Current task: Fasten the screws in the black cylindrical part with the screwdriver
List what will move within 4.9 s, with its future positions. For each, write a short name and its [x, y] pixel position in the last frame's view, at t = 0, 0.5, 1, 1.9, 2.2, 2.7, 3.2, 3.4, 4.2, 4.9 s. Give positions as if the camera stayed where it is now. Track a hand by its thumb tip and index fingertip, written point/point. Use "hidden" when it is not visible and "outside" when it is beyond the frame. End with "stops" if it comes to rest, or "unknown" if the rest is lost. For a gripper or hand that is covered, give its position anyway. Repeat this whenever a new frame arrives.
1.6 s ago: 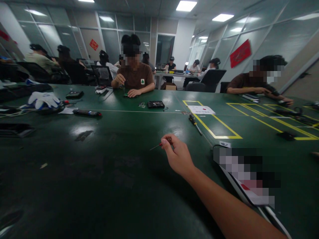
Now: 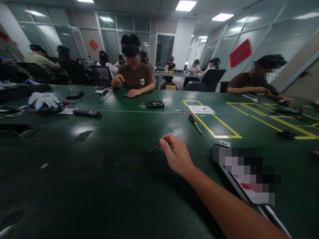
black cylindrical part with silver rim: hidden hidden [32, 126] [144, 146] stops
right hand: [161, 140]/[159, 142] [162, 139]/[160, 142] [163, 137]/[161, 142] [171, 133]/[168, 134] [168, 135]/[166, 135] [166, 137]/[164, 136] [165, 138]/[160, 141] [164, 137]/[162, 138] [168, 133]/[164, 136] [166, 136]/[165, 137]

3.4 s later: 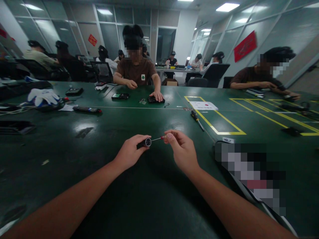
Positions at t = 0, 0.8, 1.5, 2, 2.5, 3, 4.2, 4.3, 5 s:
right hand: [167, 133]/[164, 134] [170, 130]/[166, 132] [169, 132]/[167, 133] [174, 127]/[170, 132] [169, 132]/[166, 133] [169, 131]/[167, 133] [172, 129]/[168, 132] [170, 130]/[166, 133] [168, 134]/[164, 136]

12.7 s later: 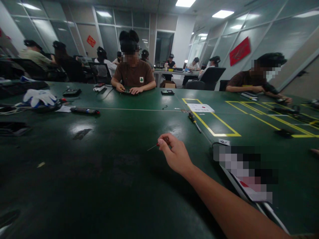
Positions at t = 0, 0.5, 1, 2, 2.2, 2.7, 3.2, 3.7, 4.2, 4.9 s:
black cylindrical part with silver rim: hidden hidden [43, 130] [143, 144] stops
small red-handled screwdriver: [159, 145] [160, 144] [159, 140] [165, 138] [162, 141] [162, 142] [162, 142] [161, 141] [157, 151] [162, 140]
right hand: [159, 139]/[158, 142] [160, 139]/[159, 142] [161, 138]/[159, 138] [169, 133]/[166, 133] [165, 138]/[163, 137] [164, 139]/[161, 139] [164, 139]/[161, 139] [162, 140]/[160, 139] [156, 149]/[152, 147] [166, 134]/[163, 136]

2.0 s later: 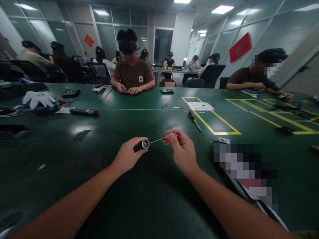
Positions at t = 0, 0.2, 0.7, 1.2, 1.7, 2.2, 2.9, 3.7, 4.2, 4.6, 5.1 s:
small red-handled screwdriver: [164, 138] [162, 142] [161, 143] [161, 143] [160, 142] [157, 152] [162, 140] [162, 140] [159, 144] [161, 140] [162, 139]
right hand: [169, 133]/[165, 133] [164, 138]/[162, 138] [164, 139]/[161, 139] [164, 140]/[161, 139] [162, 140]/[159, 140] [156, 150]/[152, 147] [166, 134]/[162, 136] [165, 135]/[162, 137] [165, 137]/[156, 142] [166, 134]/[163, 136] [167, 134]/[164, 135]

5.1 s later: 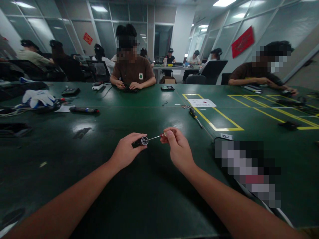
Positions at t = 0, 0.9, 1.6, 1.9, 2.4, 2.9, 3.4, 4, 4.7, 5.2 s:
small red-handled screwdriver: [162, 135] [161, 136] [163, 135] [158, 138] [156, 140] [156, 139] [158, 137] [159, 138] stops
right hand: [168, 130]/[164, 131] [165, 131]/[162, 133] [168, 129]/[164, 131] [161, 135]/[158, 136] [158, 139]/[156, 138] [159, 138]/[156, 137] [161, 135]/[159, 135] stops

